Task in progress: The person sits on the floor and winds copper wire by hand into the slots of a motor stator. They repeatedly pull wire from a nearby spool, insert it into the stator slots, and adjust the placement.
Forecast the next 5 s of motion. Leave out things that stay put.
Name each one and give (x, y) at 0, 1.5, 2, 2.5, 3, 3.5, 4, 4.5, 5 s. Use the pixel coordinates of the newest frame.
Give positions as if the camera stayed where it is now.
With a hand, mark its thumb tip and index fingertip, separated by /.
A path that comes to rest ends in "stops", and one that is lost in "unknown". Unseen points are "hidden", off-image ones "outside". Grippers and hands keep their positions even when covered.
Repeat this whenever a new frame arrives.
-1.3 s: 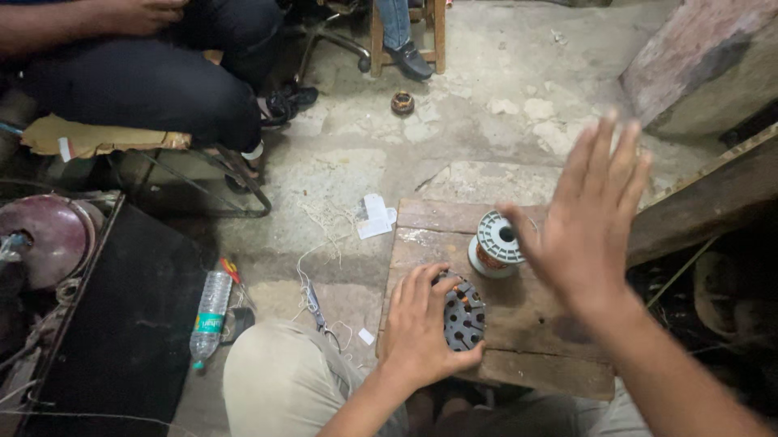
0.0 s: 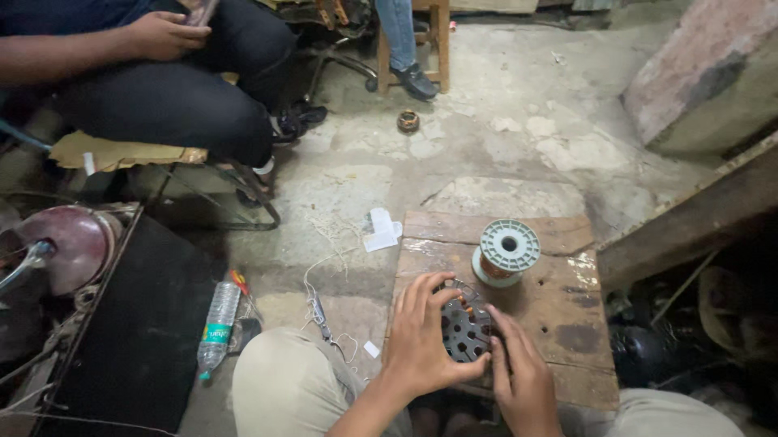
left hand: (484, 355)/(453, 287) (480, 355)/(447, 288) (478, 349)/(445, 283) (483, 349)/(451, 279) (441, 155)/(407, 78) (493, 271)/(503, 264) (496, 350)/(469, 283) (496, 361)/(478, 299) (491, 357)/(477, 287)
right hand: (494, 342)/(493, 309) (495, 316)/(497, 308) (491, 333)/(481, 315) (495, 328)/(481, 325) (494, 328)/(486, 325) (496, 332)/(493, 315) (493, 328)/(488, 321) (493, 325)/(487, 315) (498, 321)/(492, 316)

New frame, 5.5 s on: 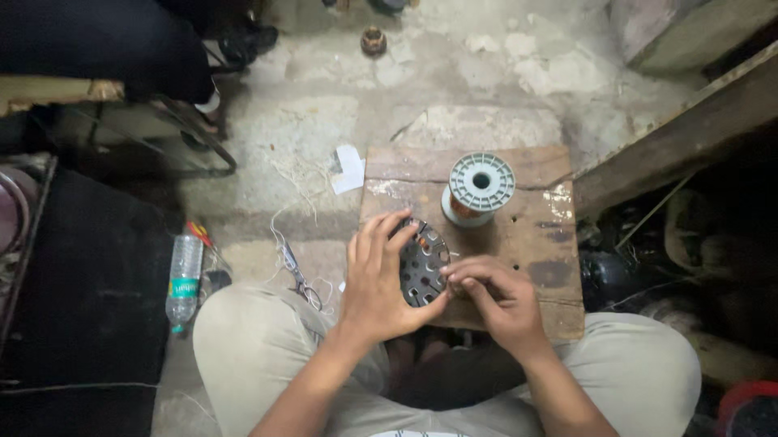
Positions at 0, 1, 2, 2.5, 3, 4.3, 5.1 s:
round slotted metal motor stator: (416, 266) (411, 266) (413, 272) (413, 276) (418, 279) (416, 280) (414, 283)
left hand: (445, 295)/(412, 224) (442, 302)/(399, 226) (440, 305)/(412, 232) (437, 316)/(404, 238) (440, 311)/(424, 244) (437, 322)/(429, 249) (445, 282)/(423, 245)
right hand: (465, 280)/(457, 281) (471, 268)/(464, 274) (493, 268)/(482, 281) (506, 245)/(495, 253) (527, 276)/(517, 281) (586, 268)/(592, 258) (704, 308)/(693, 300)

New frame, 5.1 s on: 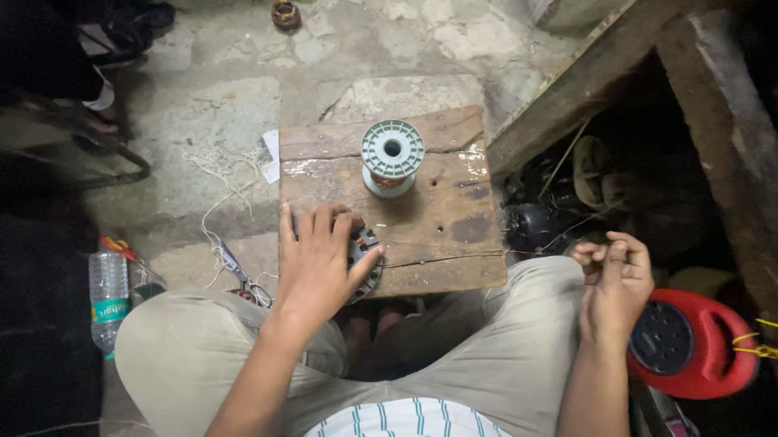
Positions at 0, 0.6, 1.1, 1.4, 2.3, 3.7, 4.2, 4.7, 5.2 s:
gray spool of copper wire: (391, 158) (403, 164) (386, 168) (352, 174) (375, 220) (368, 201) (365, 177) (377, 172) (383, 150)
left hand: (379, 252)/(353, 218) (417, 199)/(423, 130) (409, 197)/(395, 139) (403, 188)/(315, 127) (391, 240)/(370, 170) (394, 219)/(363, 158) (370, 163)/(336, 125) (374, 213)/(399, 165) (374, 202)/(400, 114)
right hand: (617, 241)/(608, 236) (618, 269)/(612, 256) (500, 310)/(504, 265) (420, 221)/(420, 174) (451, 191)/(445, 193) (429, 223)/(423, 233) (363, 247)/(362, 249) (401, 185)/(393, 178) (406, 184)/(413, 174)

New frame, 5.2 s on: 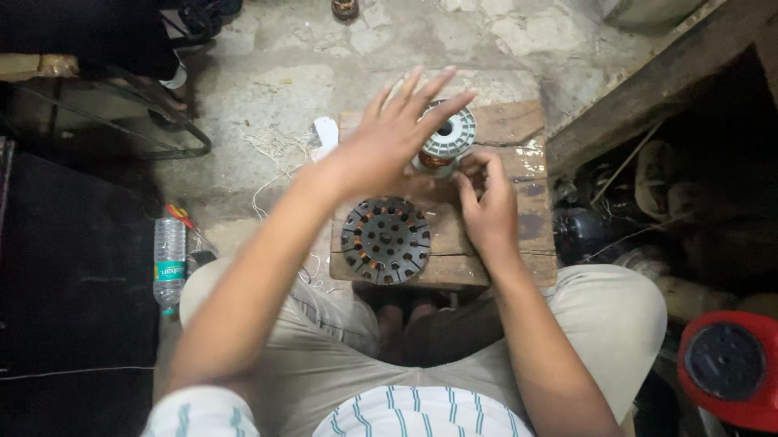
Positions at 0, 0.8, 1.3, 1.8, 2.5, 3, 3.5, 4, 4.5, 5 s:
round slotted metal motor stator: (385, 239) (404, 242) (405, 239) (406, 249) stops
left hand: (425, 188)/(463, 100) (427, 269)/(416, 190) (422, 272)/(408, 190) (419, 282)/(414, 206) (420, 272)/(411, 196) (421, 277)/(419, 200) stops
right hand: (457, 173)/(465, 163) (434, 236)/(436, 221) (442, 241)/(446, 226) (442, 229)/(442, 216) (458, 243)/(461, 235) (450, 247)/(450, 230) (439, 248)/(446, 236) (440, 250)/(439, 233) (439, 246)/(445, 232) (439, 247)/(445, 234)

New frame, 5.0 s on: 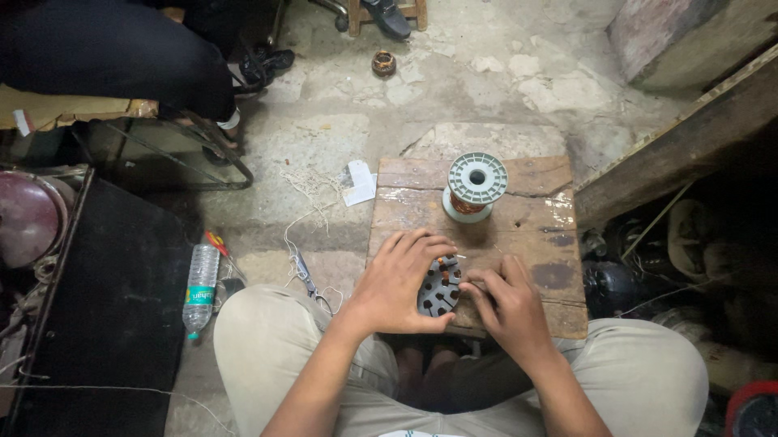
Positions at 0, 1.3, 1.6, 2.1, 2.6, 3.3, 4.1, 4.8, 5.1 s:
left hand: (450, 317)/(450, 246) (451, 316)/(452, 248) (452, 318)/(453, 247) (452, 319)/(452, 249) (451, 318)/(452, 249) (451, 318)/(453, 249) (452, 317)/(452, 249) (448, 324)/(446, 257) (448, 327)/(446, 262)
right hand: (464, 289)/(470, 276) (466, 287)/(471, 277) (467, 287)/(471, 277) (464, 291)/(469, 281) (464, 291)/(469, 281) (463, 291)/(470, 280) (464, 291)/(470, 279) (480, 273)/(488, 268) (480, 271)/(489, 266)

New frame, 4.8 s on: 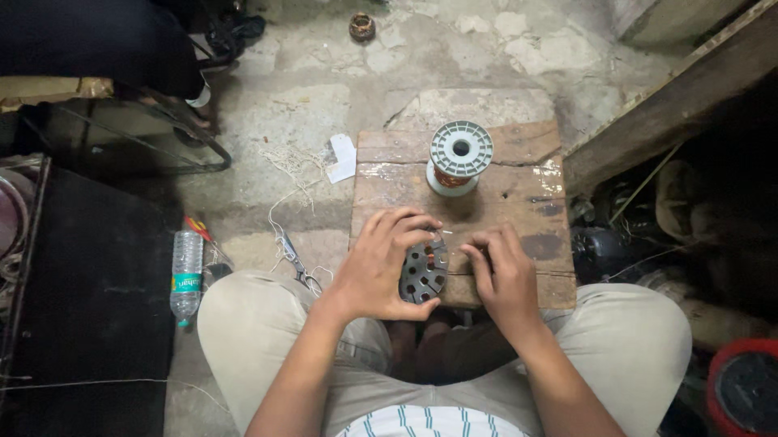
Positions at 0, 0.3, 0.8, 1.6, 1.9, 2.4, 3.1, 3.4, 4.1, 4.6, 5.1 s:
left hand: (436, 302)/(430, 233) (436, 304)/(430, 239) (435, 303)/(426, 236) (436, 304)/(428, 233) (437, 305)/(429, 234) (439, 302)/(437, 235) (444, 296)/(424, 219) (435, 296)/(409, 215) (437, 304)/(430, 231) stops
right hand: (468, 247)/(476, 242) (467, 245)/(477, 240) (476, 249)/(482, 244) (446, 273)/(451, 261) (447, 277)/(457, 265) (452, 271)/(463, 267) (454, 273)/(466, 267) (460, 264)/(470, 261) (467, 254)/(478, 248) (463, 254)/(469, 243) (461, 270)/(448, 244)

